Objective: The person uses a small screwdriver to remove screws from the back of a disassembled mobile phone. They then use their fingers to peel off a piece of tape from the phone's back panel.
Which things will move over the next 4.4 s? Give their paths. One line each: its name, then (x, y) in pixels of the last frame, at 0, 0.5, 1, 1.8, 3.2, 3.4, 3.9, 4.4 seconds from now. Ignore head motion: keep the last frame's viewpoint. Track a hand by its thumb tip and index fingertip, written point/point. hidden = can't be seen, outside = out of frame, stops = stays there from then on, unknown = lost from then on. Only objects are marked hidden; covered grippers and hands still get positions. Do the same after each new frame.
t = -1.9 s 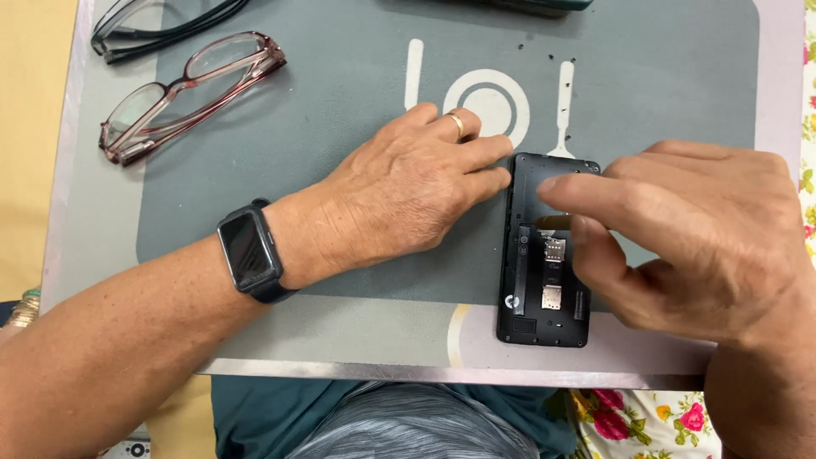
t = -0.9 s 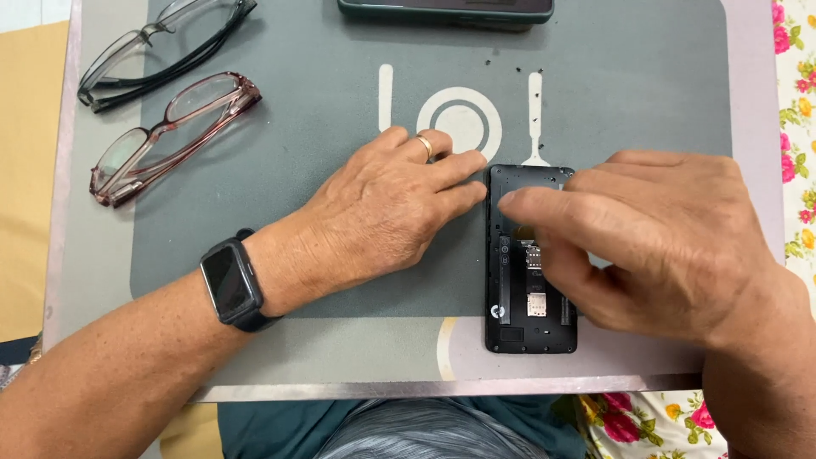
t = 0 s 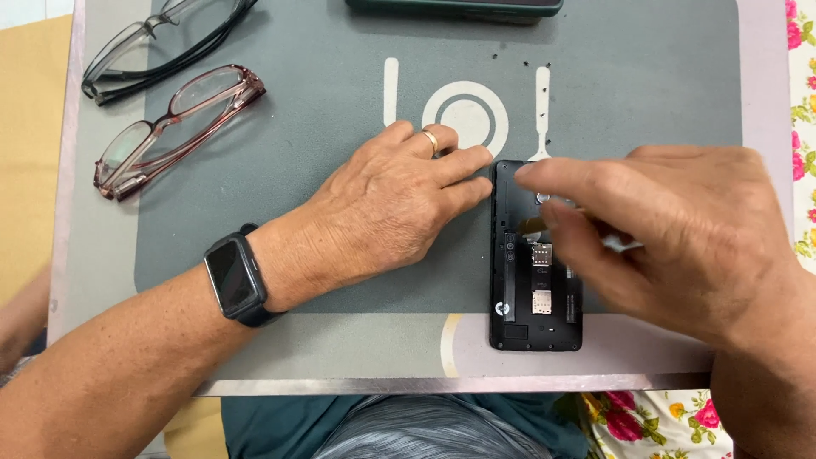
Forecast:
small brass-colored screwdriver: (537, 223) (574, 211) (606, 116) (586, 50) (571, 242) (549, 239) (530, 239) hidden
left hand: (444, 190)/(461, 190) (448, 194)/(472, 185) (481, 206)/(495, 137) (482, 83)/(489, 72) (436, 147)/(443, 145) (442, 145)/(441, 143) (444, 149)/(436, 146) (469, 196)/(492, 201)
right hand: (562, 192)/(533, 179) (600, 197)/(549, 173) (642, 96)/(633, 30) (615, 34)/outside (620, 205)/(582, 233) (602, 203)/(555, 231) (578, 203)/(539, 231) (524, 217)/(500, 226)

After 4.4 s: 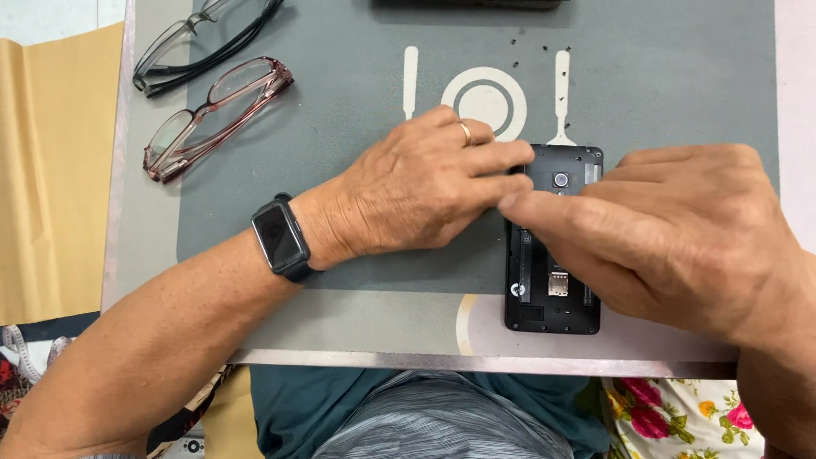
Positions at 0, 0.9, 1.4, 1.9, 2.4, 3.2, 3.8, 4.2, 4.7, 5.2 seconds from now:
left hand: (493, 183)/(516, 188) (489, 171)/(531, 179) (499, 189)/(573, 189) (496, 170)/(566, 159) (492, 178)/(517, 186) (488, 187)/(515, 192) (484, 196)/(534, 197) (489, 188)/(528, 198) stops
right hand: (548, 199)/(523, 208) (593, 205)/(536, 224) (580, 215)/(531, 225) (572, 192)/(538, 203) (582, 204)/(530, 212) (560, 222)/(511, 221) (556, 216)/(525, 215) (551, 220)/(533, 219) (580, 227)/(524, 228) (580, 222)/(533, 235)

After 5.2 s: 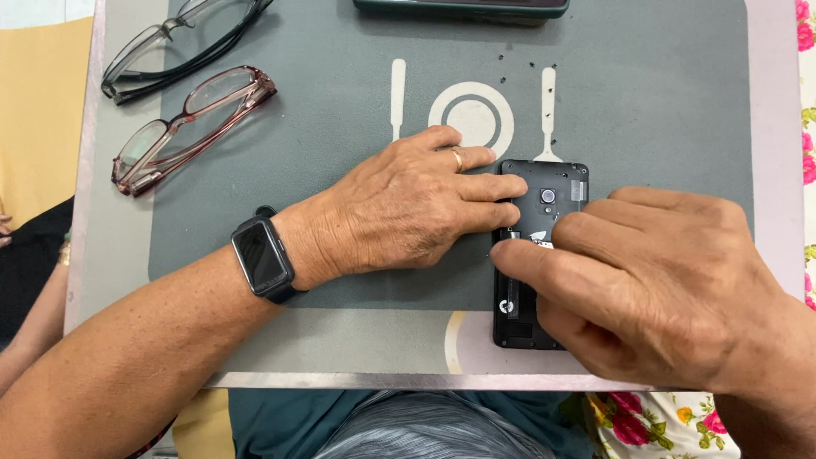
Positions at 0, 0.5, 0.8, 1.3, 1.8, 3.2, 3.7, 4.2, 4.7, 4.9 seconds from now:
right hand: (563, 241)/(516, 253) (540, 232)/(529, 244) (534, 234)/(529, 253) (537, 240)/(522, 252) (542, 240)/(513, 246) (534, 274)/(499, 265) (528, 241)/(519, 250) (537, 229)/(543, 250) (563, 242)/(517, 251) (538, 241)/(528, 253)

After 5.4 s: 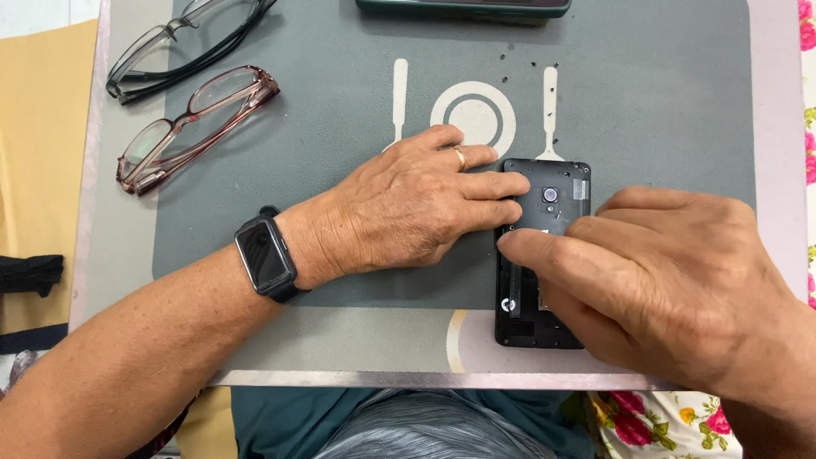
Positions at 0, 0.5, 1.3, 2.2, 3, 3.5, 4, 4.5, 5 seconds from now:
left hand: (474, 200)/(509, 211) (471, 208)/(515, 213) (488, 202)/(578, 199) (481, 194)/(513, 200) (458, 196)/(489, 206) (462, 198)/(496, 205) (468, 199)/(503, 204) (467, 197)/(502, 204) (476, 196)/(503, 203)
right hand: (551, 235)/(522, 247) (578, 235)/(507, 229) (595, 231)/(560, 258) (592, 236)/(528, 242) (565, 222)/(517, 220) (536, 222)/(529, 225) (560, 229)/(530, 234) (547, 225)/(527, 235) (568, 231)/(510, 237)

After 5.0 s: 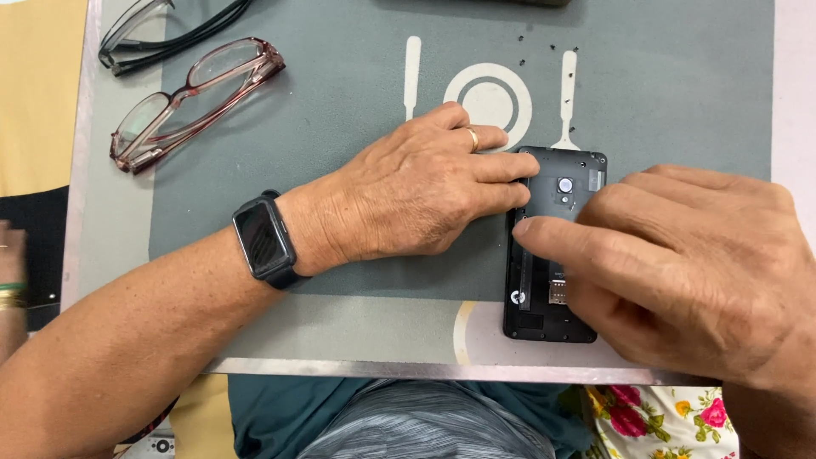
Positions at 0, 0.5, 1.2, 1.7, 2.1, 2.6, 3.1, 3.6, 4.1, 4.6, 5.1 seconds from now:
small brass-colored screwdriver: hidden hidden (572, 232) (547, 236) (548, 234) (559, 234) (570, 234) (567, 234) (564, 234) hidden hidden
left hand: (492, 186)/(518, 194) (485, 189)/(515, 193) (479, 188)/(506, 195) (477, 186)/(509, 195) (481, 188)/(508, 197) (485, 182)/(512, 195) (481, 191)/(510, 196) (480, 189)/(518, 199) (471, 180)/(496, 195) (471, 183)/(505, 194) (472, 182)/(504, 193)
right hand: (592, 225)/(532, 229) (557, 240)/(529, 236) (557, 234)/(556, 194) (565, 223)/(553, 206) (585, 214)/(546, 202) (567, 223)/(532, 208) (552, 233)/(545, 197) (575, 231)/(539, 210) (583, 233)/(549, 200) (563, 229)/(534, 203) (583, 221)/(542, 210)

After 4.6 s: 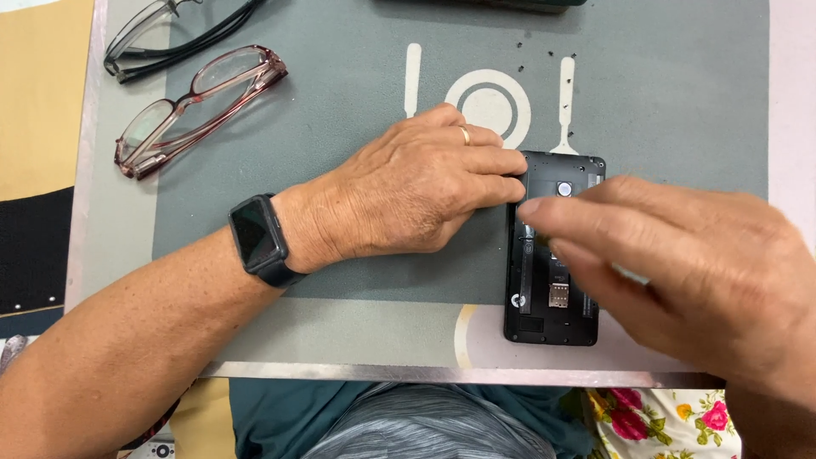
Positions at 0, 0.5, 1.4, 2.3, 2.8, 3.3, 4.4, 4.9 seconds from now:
small brass-colored screwdriver: hidden hidden (572, 229) (619, 74) (653, 83) (670, 87) (741, 281) hidden
left hand: (471, 187)/(505, 198) (472, 186)/(504, 197) (470, 186)/(484, 200) (510, 115)/(523, 91) (509, 96)/(494, 119) (500, 92)/(465, 111) (488, 90)/(478, 105) (443, 107)/(452, 123)
right hand: (562, 233)/(534, 207) (583, 224)/(542, 213) (596, 216)/(540, 187) (621, 63)/outside unknown

